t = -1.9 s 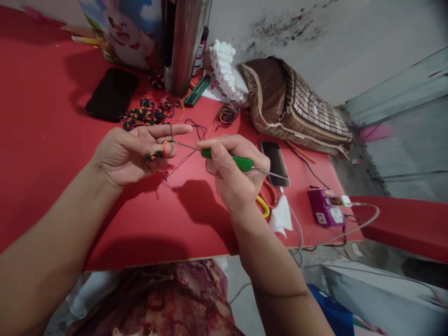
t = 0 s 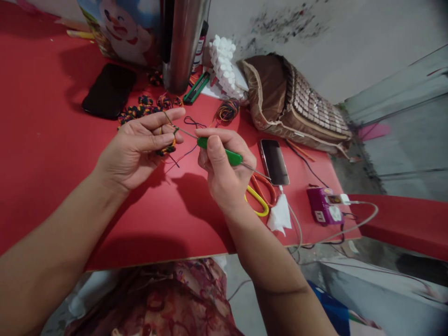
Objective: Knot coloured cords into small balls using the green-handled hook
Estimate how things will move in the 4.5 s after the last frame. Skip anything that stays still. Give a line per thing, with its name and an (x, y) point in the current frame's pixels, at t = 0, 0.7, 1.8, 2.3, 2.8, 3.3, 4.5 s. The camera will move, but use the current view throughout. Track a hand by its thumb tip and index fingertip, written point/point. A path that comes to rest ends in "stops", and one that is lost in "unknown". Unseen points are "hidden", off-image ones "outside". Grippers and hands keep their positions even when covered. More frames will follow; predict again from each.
green-handled crochet hook: (220, 151) (225, 146) (206, 160) (208, 161) (215, 156) hidden (215, 147)
multicoloured knotted cord piece: (167, 147) (173, 152) (178, 155) (179, 157) (162, 152) (145, 147) (178, 162)
left hand: (182, 137)/(180, 112) (187, 144)/(187, 116) (192, 144)/(186, 115) (193, 149)/(188, 112) (177, 140)/(185, 113) (159, 137)/(176, 123) (195, 156)/(190, 117)
right hand: (210, 134)/(195, 134) (216, 126)/(203, 134) (193, 147)/(182, 141) (193, 146)/(182, 140) (206, 143)/(188, 137) unknown

